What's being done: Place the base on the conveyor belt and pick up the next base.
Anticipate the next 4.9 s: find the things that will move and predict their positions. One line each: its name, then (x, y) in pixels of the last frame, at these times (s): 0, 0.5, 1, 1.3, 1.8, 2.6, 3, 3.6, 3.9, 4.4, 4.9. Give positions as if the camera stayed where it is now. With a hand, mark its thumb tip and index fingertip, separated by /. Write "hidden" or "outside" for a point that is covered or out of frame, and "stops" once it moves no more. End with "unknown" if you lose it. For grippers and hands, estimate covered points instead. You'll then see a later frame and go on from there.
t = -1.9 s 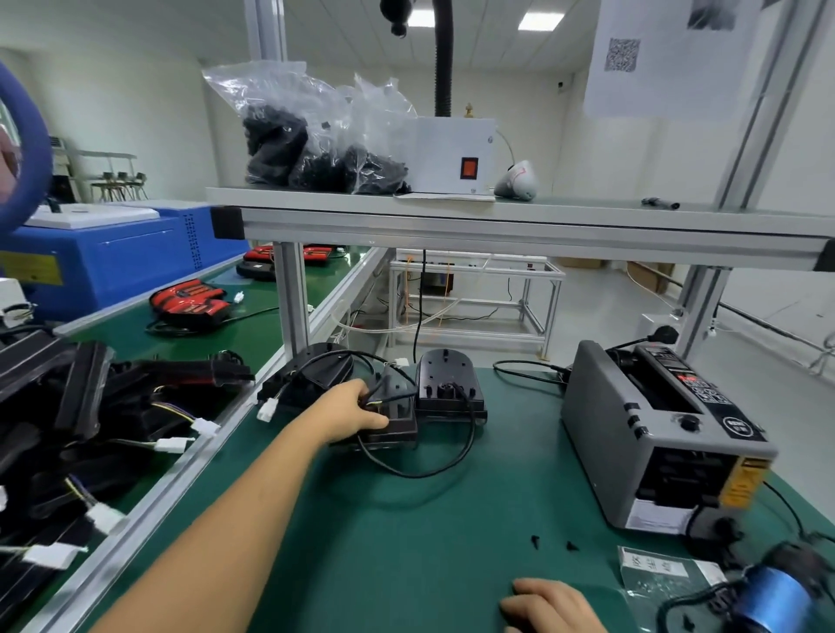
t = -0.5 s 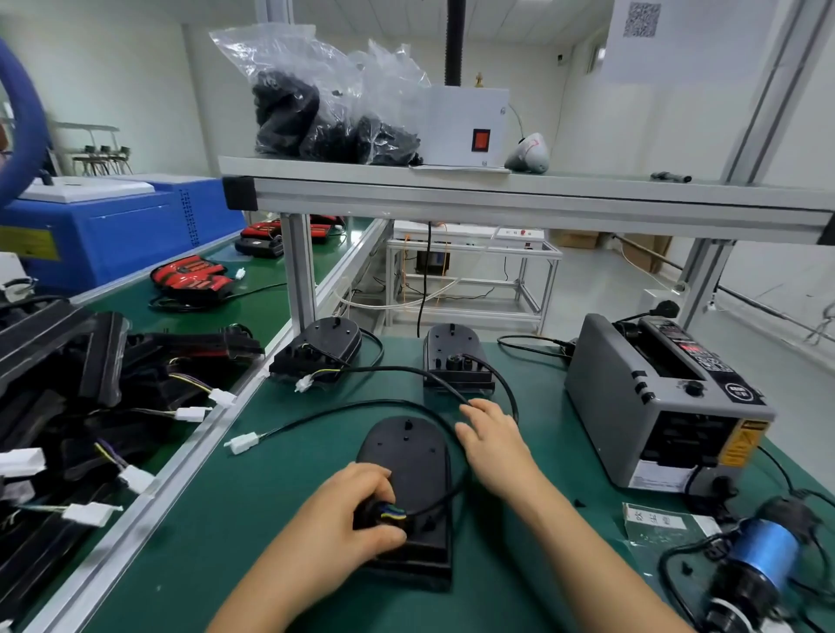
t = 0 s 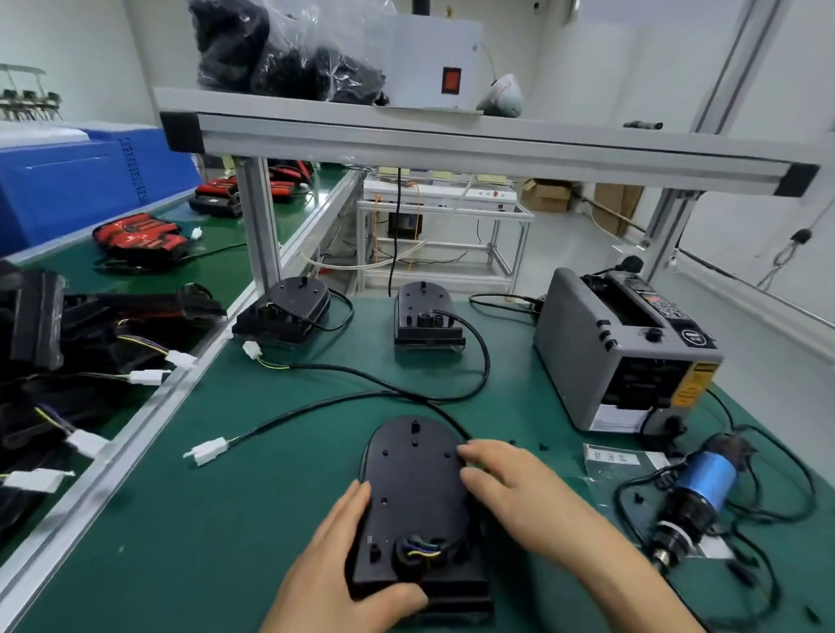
black plastic base with cable: (417, 516) (438, 533) (452, 542) (452, 542) (448, 540) (459, 564) (459, 564) (459, 564) (459, 564) (442, 537) (437, 533)
small black cable clamp: hidden hidden hidden hidden hidden (475, 484) (463, 469) (451, 465) (455, 465) (486, 587) (467, 563)
left hand: (428, 607)/(366, 462) (448, 615)/(381, 480) outside/(397, 501) outside/(396, 496) outside/(393, 498) (479, 497)/(491, 465) (463, 485)/(471, 461) (441, 462)/(452, 457) (446, 468)/(453, 465) (481, 606)/(465, 578) (462, 584)/(460, 585)
right hand: (458, 464)/(446, 441) (480, 517)/(462, 473) (655, 452)/(634, 451) (672, 460)/(668, 454) (677, 455)/(668, 459) (473, 472)/(475, 497) (468, 483)/(465, 480) (450, 482)/(451, 470) (455, 480)/(461, 485) (491, 603)/(505, 618) (468, 572)/(483, 586)

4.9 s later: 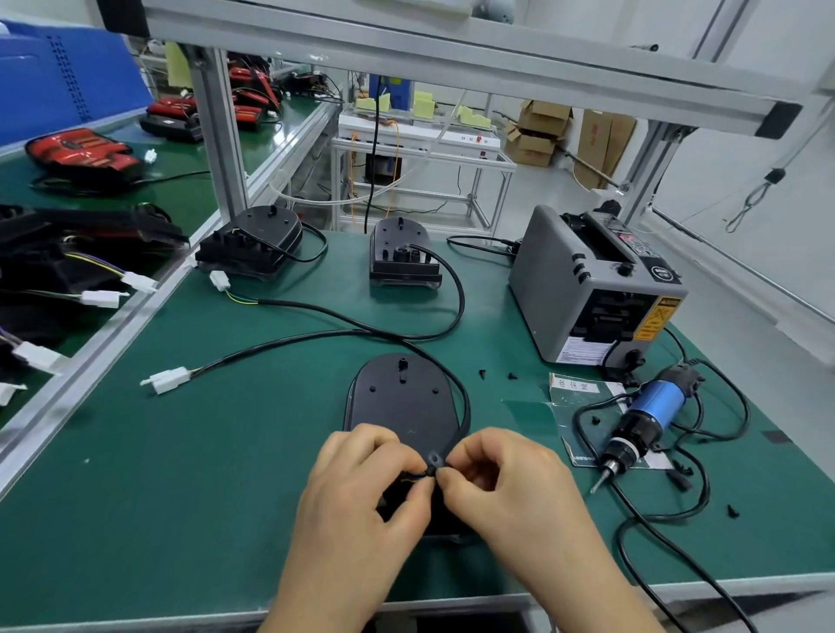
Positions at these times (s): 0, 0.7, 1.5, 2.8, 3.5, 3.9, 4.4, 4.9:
small black cable clamp: (434, 463) (433, 468) (436, 468) (436, 465) (438, 463) (441, 463) (438, 470) (428, 479)
small black screw: (513, 376) (513, 376) (513, 376) (508, 376) (505, 376) (443, 452) (435, 458) (434, 471)
left hand: (429, 480)/(427, 482) (443, 498)/(433, 477) (449, 494)/(441, 465) (447, 488)/(435, 488) (445, 489)/(439, 478) (452, 488)/(436, 493) (453, 493)/(439, 489) (418, 490)/(424, 489)
right hand: (435, 472)/(449, 483) (433, 483)/(441, 471) (436, 481)/(449, 489) (526, 370)/(527, 376) (508, 369)/(505, 378) (440, 455)/(445, 462) (432, 455)/(434, 460) (429, 470)/(439, 476)

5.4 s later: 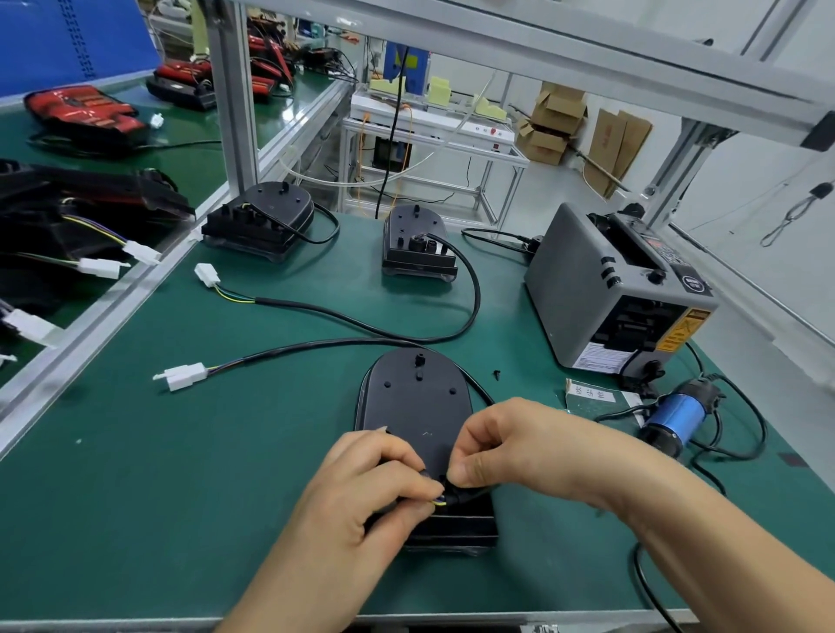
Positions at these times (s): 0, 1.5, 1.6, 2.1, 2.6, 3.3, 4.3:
blue electric screwdriver: (673, 420) (673, 420) (673, 420) (673, 420) (673, 420) (673, 420) (725, 418)
left hand: (433, 496)/(444, 492) (458, 518)/(433, 488) (487, 534)/(439, 484) (468, 503)/(446, 486) (435, 504)/(446, 492) (449, 510)/(456, 504) (449, 502)/(458, 501)
right hand: (440, 478)/(451, 480) (433, 478)/(452, 472) (432, 477)/(458, 471) (433, 473)/(453, 467) (434, 476)/(446, 471) (508, 386)/(517, 401) (726, 388)/(700, 404)

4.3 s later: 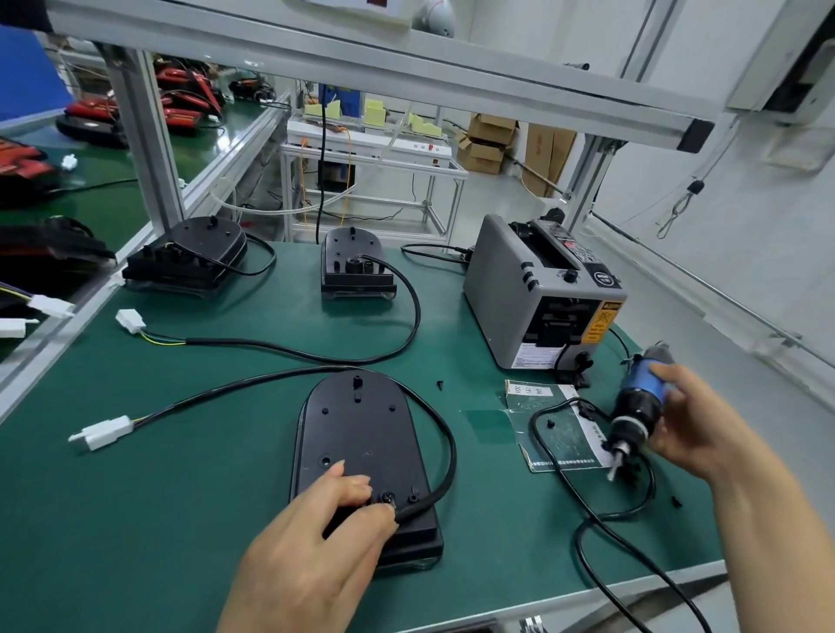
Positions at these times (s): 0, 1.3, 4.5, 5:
blue electric screwdriver: (639, 398) (457, 293) (632, 370) (600, 404)
right hand: (639, 370)/(623, 388) (462, 255)/(442, 250) (646, 319)/(633, 337) (594, 368)/(602, 396)

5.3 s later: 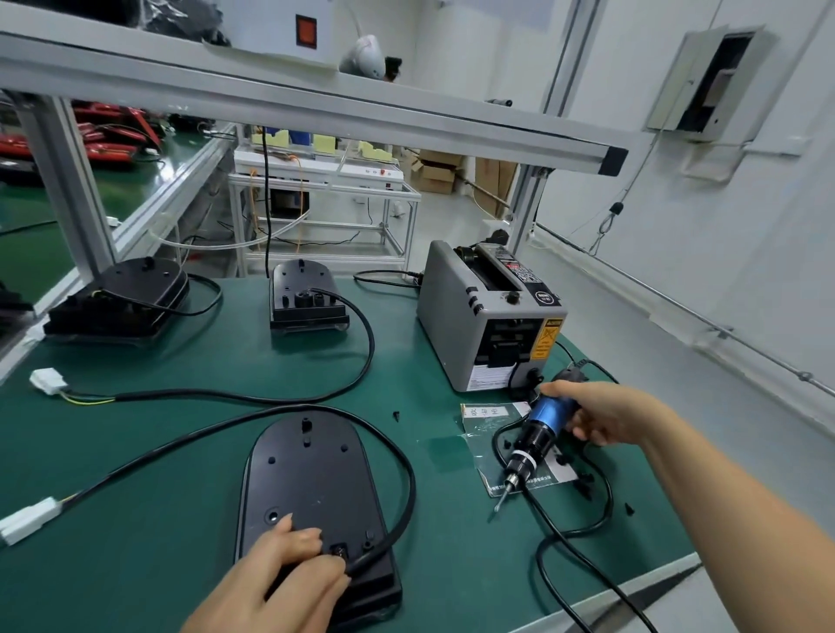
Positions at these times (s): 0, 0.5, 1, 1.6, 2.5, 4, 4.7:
black plastic base with cable: hidden (316, 516) (315, 517) (315, 517) (315, 517) (321, 532) (321, 532)
small piece of black tape: hidden hidden hidden (514, 337) (515, 336) (346, 461) (337, 471)
right hand: (539, 391)/(557, 422) (553, 379)/(576, 398) (511, 341)/(516, 345) (512, 339)/(518, 343) (516, 337)/(521, 341) (351, 445)/(358, 460) (353, 448)/(352, 455)

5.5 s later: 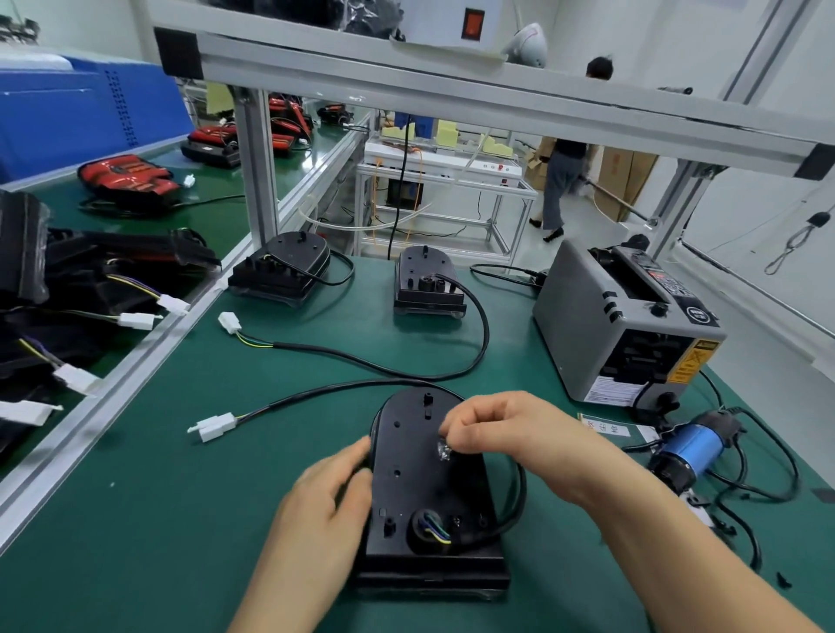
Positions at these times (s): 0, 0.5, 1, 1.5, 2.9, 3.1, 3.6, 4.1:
small piece of black tape: (445, 450) (399, 470) (395, 472) (397, 472) (408, 468) (406, 468) (402, 470) (398, 472)
left hand: (366, 468)/(381, 429) (375, 479)/(387, 440) (374, 480)/(388, 443) (373, 482)/(384, 441) (343, 511)/(387, 428) (356, 510)/(407, 431) (391, 483)/(414, 417) (297, 367)/(293, 357)
right hand: (443, 444)/(450, 448) (397, 461)/(402, 464) (395, 463)/(400, 472) (397, 455)/(401, 466) (421, 454)/(407, 464) (426, 455)/(407, 463) (432, 457)/(415, 460) (485, 439)/(470, 440)

